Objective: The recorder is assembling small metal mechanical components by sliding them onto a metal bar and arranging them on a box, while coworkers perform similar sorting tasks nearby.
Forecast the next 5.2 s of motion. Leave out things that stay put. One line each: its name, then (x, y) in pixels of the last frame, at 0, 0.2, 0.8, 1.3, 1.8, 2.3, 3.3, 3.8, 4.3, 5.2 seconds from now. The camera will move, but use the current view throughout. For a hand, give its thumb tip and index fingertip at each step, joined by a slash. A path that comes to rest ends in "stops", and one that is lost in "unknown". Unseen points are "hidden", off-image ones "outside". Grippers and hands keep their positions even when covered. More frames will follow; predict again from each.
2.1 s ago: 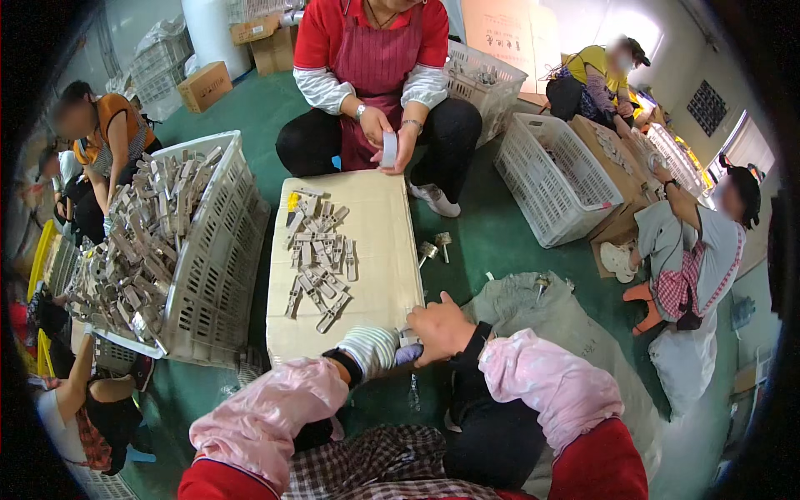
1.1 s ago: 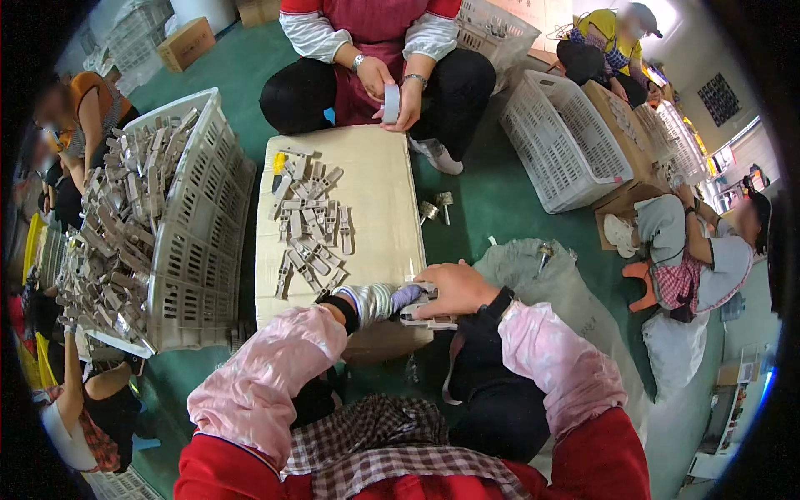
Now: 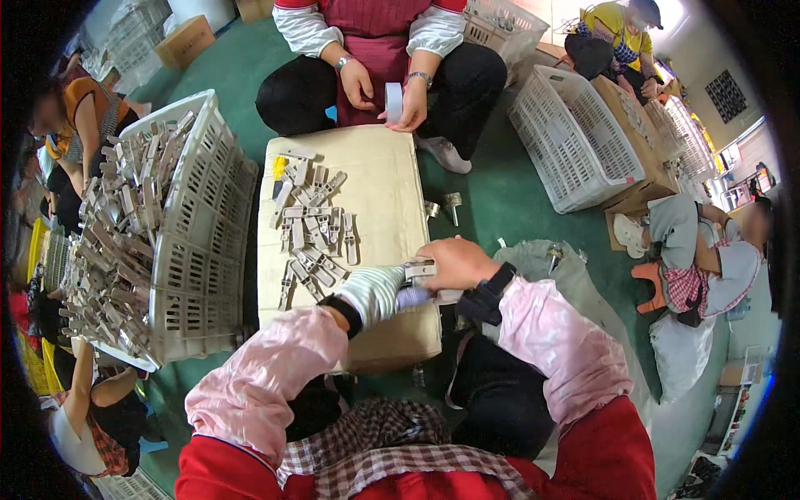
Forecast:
bundle of metal hinges: (426, 279) (427, 269) (424, 248) (414, 231) (417, 209) (410, 200) (412, 171) (409, 153) (410, 153) (429, 318)
left hand: (430, 293)/(422, 282) (420, 283)/(400, 276) (422, 248)/(408, 248) (399, 227)/(389, 230) (409, 213)/(405, 211) (406, 197)/(396, 198) (414, 163)/(409, 160) (404, 153)/(400, 154) (411, 135)/(411, 138) (414, 305)/(416, 291)
right hand: (426, 290)/(426, 263) (426, 277)/(425, 259) (424, 264)/(422, 221) (414, 240)/(408, 195) (423, 231)/(414, 207) (416, 213)/(417, 184) (417, 187)/(410, 148) (415, 167)/(408, 137) (418, 168)/(413, 126) (433, 327)/(434, 286)

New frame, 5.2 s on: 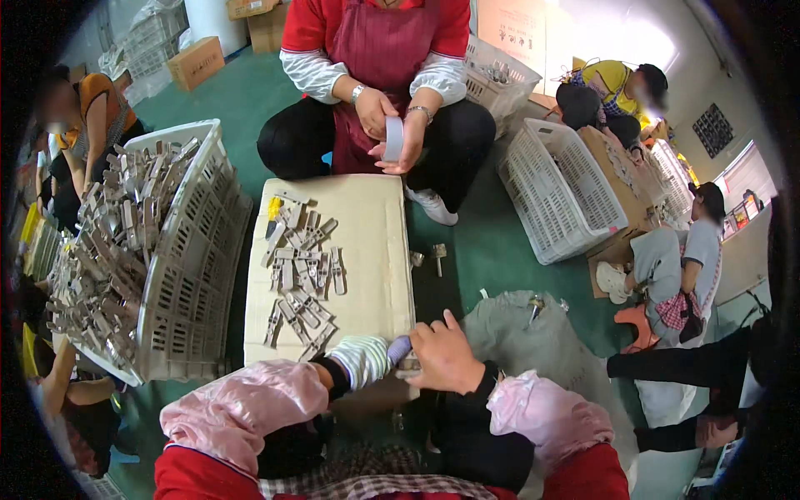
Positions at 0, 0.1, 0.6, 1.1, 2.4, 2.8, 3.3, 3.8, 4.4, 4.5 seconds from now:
bundle of metal hinges: (409, 365) (408, 354) (414, 335) (411, 324) (421, 276) (415, 277) (405, 269) (409, 260) stops
left hand: (395, 352)/(398, 339) (400, 348)/(399, 336) (405, 322)/(401, 325) (403, 310)/(388, 317) (417, 270)/(403, 273) (402, 274)/(394, 274) (391, 268)/(395, 257) (404, 258)/(397, 259) (392, 259)/(397, 242) (392, 260)/(397, 243)
right hand: (412, 374)/(414, 336) (415, 371)/(415, 330) (410, 347)/(416, 310) (411, 335)/(410, 294) (417, 282)/(411, 265) (407, 280)/(404, 257) (407, 289)/(405, 249) (408, 278)/(403, 247) (407, 276)/(405, 235) (407, 275)/(406, 233)

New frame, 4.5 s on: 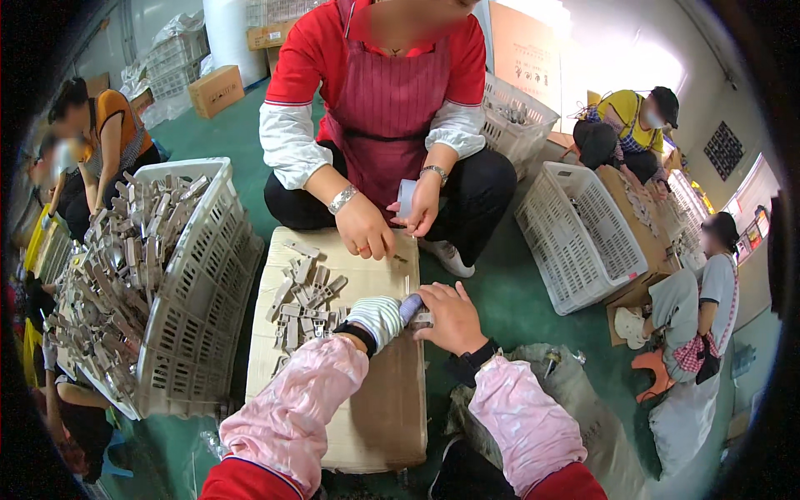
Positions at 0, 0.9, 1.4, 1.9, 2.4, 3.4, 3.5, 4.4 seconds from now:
bundle of metal hinges: (421, 320) (417, 335) (370, 392) (355, 412) (354, 418) (334, 370) (335, 363) (343, 421)
left hand: (404, 317)/(410, 299) (406, 333)/(407, 321) (309, 363)/(369, 380) (300, 402)/(363, 411) (298, 415)/(367, 453) (293, 393)/(339, 384) (298, 389)/(339, 379) (295, 434)/(356, 471)
right hand: (420, 334)/(420, 292) (419, 358)/(415, 308) (431, 429)/(437, 334) (407, 456)/(404, 443) (426, 452)/(429, 448) outside/(456, 499) outside/(464, 496) (451, 429)/(458, 427)

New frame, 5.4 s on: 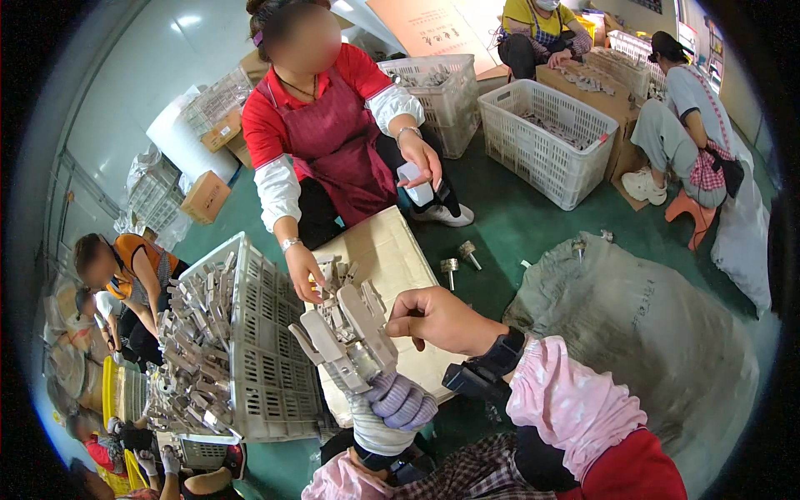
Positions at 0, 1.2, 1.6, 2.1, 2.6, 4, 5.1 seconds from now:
bundle of metal hinges: (348, 339) (349, 342) (365, 316) (353, 318) (345, 322) (344, 336) (370, 316)
left hand: (351, 373)/(367, 402) (365, 390)/(366, 410) (328, 340)/(374, 316) (323, 348)/(364, 326) (315, 347)/(346, 321) (323, 360)/(388, 366) (335, 345)/(402, 335)
right hand: (388, 330)/(393, 332) (389, 338)/(387, 332) (396, 328)/(403, 317) (397, 336)/(401, 331) (396, 338)/(393, 317) (391, 335)/(404, 310) (391, 332)/(384, 318)

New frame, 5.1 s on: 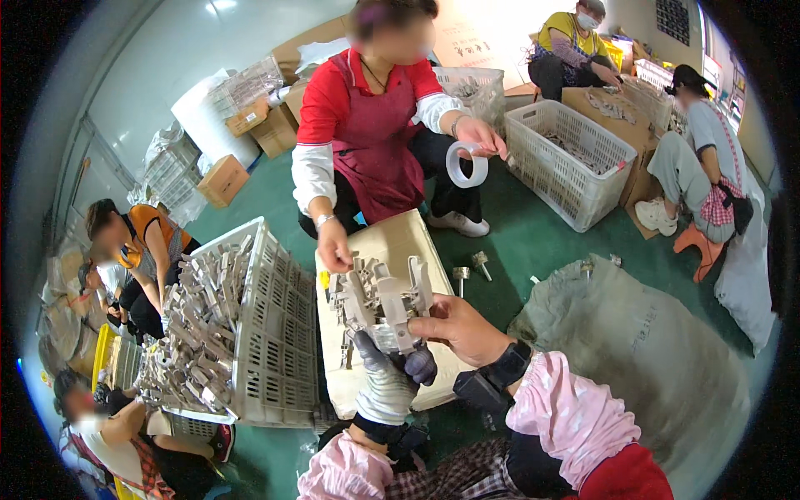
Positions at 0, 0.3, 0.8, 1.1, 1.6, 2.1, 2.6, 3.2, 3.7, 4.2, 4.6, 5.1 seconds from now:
bundle of metal hinges: (389, 307) (392, 304) (421, 280) (290, 276) (147, 339) (164, 336) hidden hidden hidden hidden hidden hidden
strip of clear tape: hidden hidden hidden hidden hidden hidden hidden hidden (409, 264) (434, 265) (428, 249) (427, 256)
left hand: (352, 331)/(416, 329) (382, 338)/(418, 325) (431, 328)/(437, 322) (321, 313)/(328, 309) (155, 348)/(150, 347) (183, 344)/(178, 341) (208, 320)/(214, 317) (375, 276)/(408, 295) (379, 276)/(407, 283) (390, 273)/(424, 287) (433, 275)/(451, 287) (444, 294)/(456, 300)
right hand: (408, 324)/(400, 311) (408, 325)/(399, 310) (436, 298)/(427, 287) (429, 296)/(418, 289) (429, 300)/(419, 298) (431, 302)/(422, 299) (446, 296)/(431, 294) (456, 283)/(449, 287) (410, 280)/(413, 295) (437, 279)/(440, 285) (447, 289)/(449, 297) (452, 305)/(453, 310)

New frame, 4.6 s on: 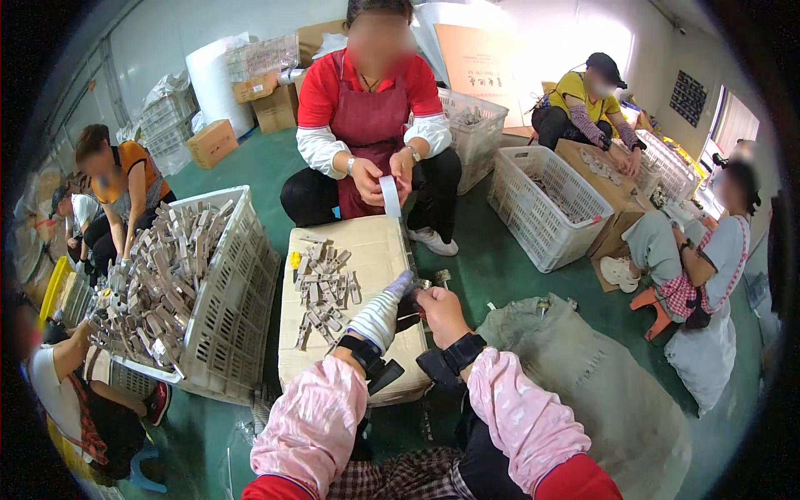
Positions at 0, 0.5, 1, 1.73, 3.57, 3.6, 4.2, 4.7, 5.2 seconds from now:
metal hinge: (338, 344) (338, 344) (338, 344) (338, 344) (338, 344) (362, 365) (434, 328) (435, 353) (429, 357)
strip of clear tape: (405, 250) (402, 256) (405, 279) (410, 301) (413, 294) (410, 294) (436, 293) (416, 301) (415, 301)
left hand: (406, 273)/(419, 289) (412, 293)/(421, 302) (409, 336)/(416, 342) (423, 384)/(424, 385) (435, 386)/(437, 385) (434, 387)/(436, 386) (452, 382)/(453, 380) (431, 385)/(432, 385) (430, 385)/(430, 383)
right hand: (414, 291)/(414, 299) (415, 307)/(415, 313) (411, 346)/(417, 358) (446, 305)/(441, 320) (382, 349)/(374, 339) (380, 356)/(371, 347) (451, 314)/(452, 313) (446, 346)/(448, 348) (439, 349)/(442, 352)

